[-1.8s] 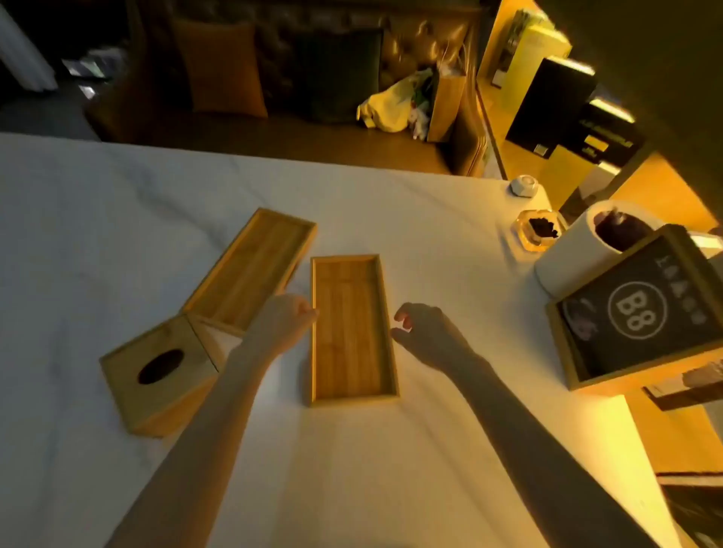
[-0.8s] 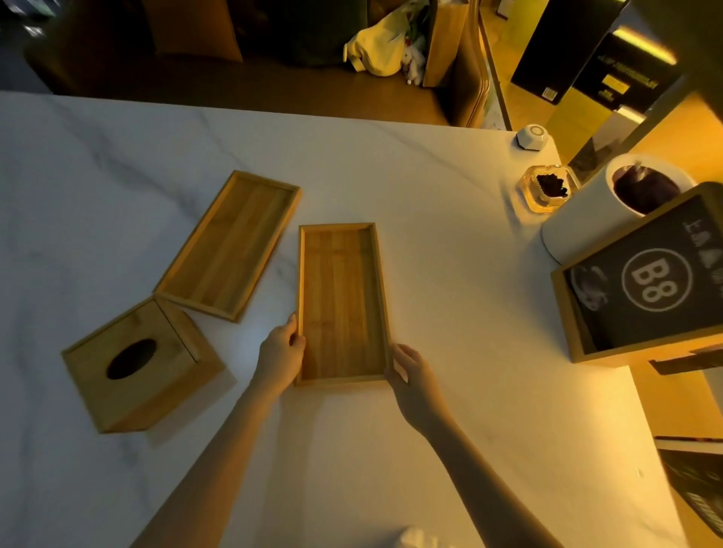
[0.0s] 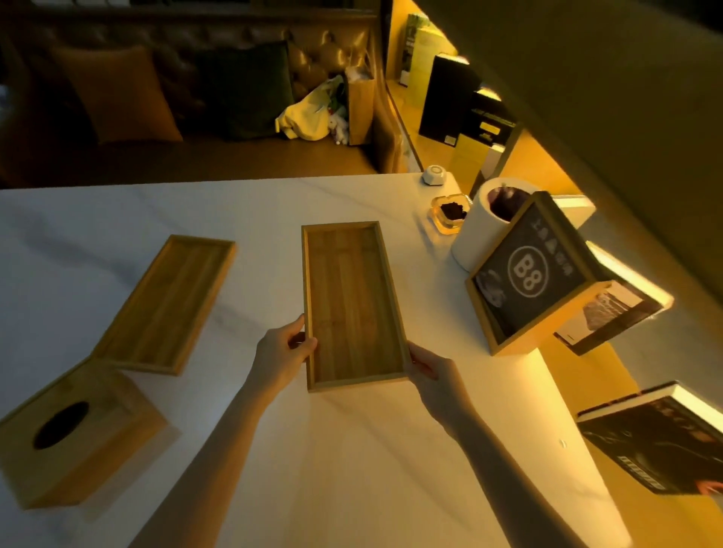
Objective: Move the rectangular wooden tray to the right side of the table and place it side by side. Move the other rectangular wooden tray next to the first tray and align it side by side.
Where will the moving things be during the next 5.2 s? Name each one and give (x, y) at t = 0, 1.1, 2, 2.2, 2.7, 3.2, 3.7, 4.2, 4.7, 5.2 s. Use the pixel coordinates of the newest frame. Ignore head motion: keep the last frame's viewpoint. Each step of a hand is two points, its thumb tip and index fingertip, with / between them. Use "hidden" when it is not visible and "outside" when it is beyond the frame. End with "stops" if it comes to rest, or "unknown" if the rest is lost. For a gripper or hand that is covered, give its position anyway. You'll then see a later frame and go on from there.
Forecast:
rectangular wooden tray: (351, 303) (429, 290) (426, 294) (428, 293) (433, 293) stops
left hand: (316, 336)/(306, 314) (399, 310)/(389, 293) (400, 316)/(392, 301) (402, 332)/(393, 306) (408, 342)/(400, 314) (421, 346)/(408, 317) (422, 344)/(409, 318) (351, 306)/(345, 322) (149, 310)/(148, 293) (117, 328)/(117, 327)
right hand: (403, 356)/(390, 341) (477, 333)/(470, 326) (467, 354)/(472, 332) (449, 372)/(456, 343) (466, 367)/(467, 344) (473, 367)/(474, 348) (468, 362)/(475, 344) (397, 304)/(401, 316) (229, 321)/(239, 310) (168, 347)/(196, 327)

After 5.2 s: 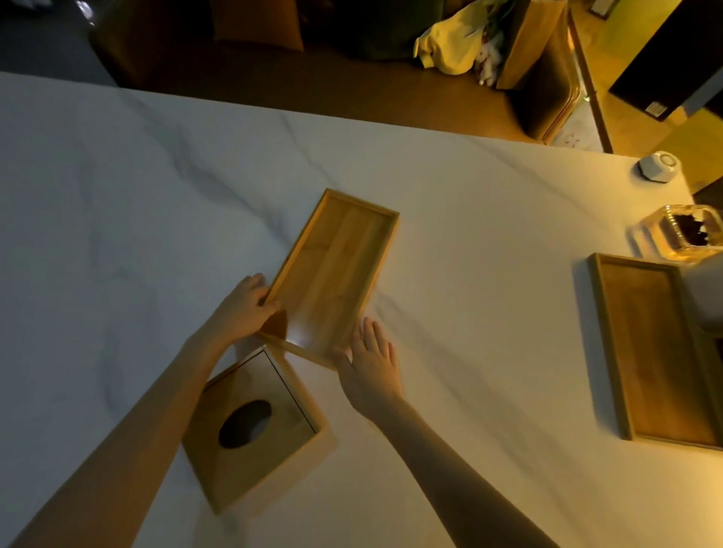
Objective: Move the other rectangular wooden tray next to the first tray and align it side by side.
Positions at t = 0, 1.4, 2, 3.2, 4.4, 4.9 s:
rectangular wooden tray: (331, 275) (512, 307) (554, 333) (532, 326) (547, 330) (551, 332)
left hand: (280, 301)/(273, 295) (490, 369)/(482, 345) (546, 394)/(534, 364) (512, 379)/(500, 350) (555, 423)/(507, 385) (563, 432)/(516, 390)
right hand: (336, 342)/(357, 316) (587, 417)/(575, 380) (641, 424)/(631, 391) (605, 409)/(598, 385) (605, 465)/(620, 418) (613, 468)/(628, 420)

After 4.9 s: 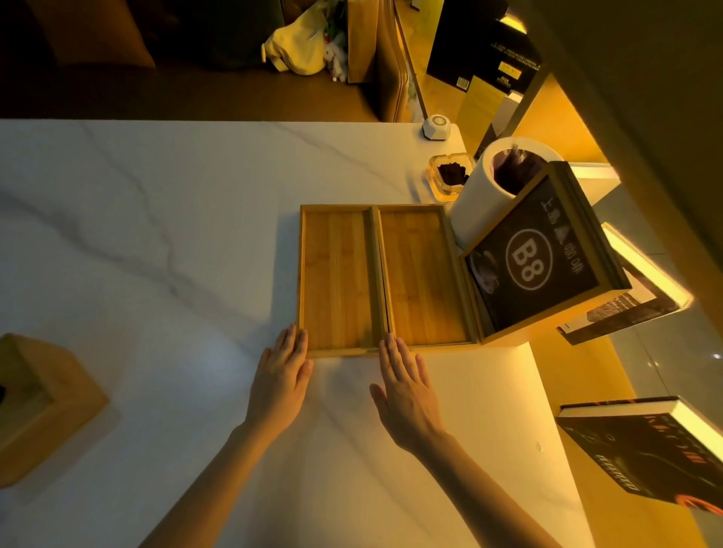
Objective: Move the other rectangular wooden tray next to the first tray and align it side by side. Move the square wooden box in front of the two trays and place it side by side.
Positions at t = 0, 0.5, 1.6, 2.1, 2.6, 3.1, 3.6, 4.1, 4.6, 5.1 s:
square wooden box with oval hole: (20, 404) (20, 404) (20, 404) (20, 404) (20, 404) (20, 404) (20, 404) (20, 404) (40, 398) (123, 374)
left hand: (313, 354)/(303, 333) (315, 360)/(303, 332) (400, 373)/(388, 339) (401, 373)/(387, 339) (393, 385)/(390, 342) (400, 371)/(398, 329) (211, 323)/(214, 335) outside outside (12, 391)/outside
right hand: (368, 376)/(381, 334) (369, 373)/(384, 334) (409, 363)/(432, 326) (409, 362)/(430, 326) (407, 361)/(429, 325) (406, 359)/(425, 325) (254, 331)/(267, 341) (40, 428)/(66, 378) (20, 440)/(49, 417) (115, 412)/(135, 393)

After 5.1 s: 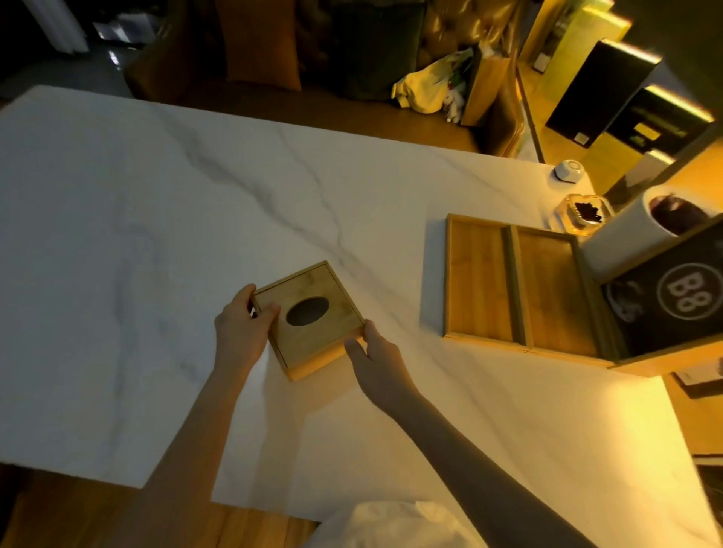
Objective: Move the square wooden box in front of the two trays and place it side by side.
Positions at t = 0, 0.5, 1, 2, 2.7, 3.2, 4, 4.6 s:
square wooden box with oval hole: (308, 316) (437, 329) (557, 382) (592, 408) (594, 409) (594, 407) (608, 406) (628, 404)
left hand: (276, 299)/(253, 282) (434, 319)/(423, 320) (577, 372)/(538, 335) (628, 440)/(581, 383) (653, 444)/(589, 368) (648, 438)/(597, 364) (642, 433)/(605, 367) (669, 428)/(624, 363)
right hand: (346, 332)/(349, 324) (507, 348)/(501, 335) (652, 415)/(646, 399) (691, 453)/(716, 413) (670, 455)/(682, 427) (659, 450)/(673, 427) (636, 439)/(673, 423) (656, 434)/(692, 419)

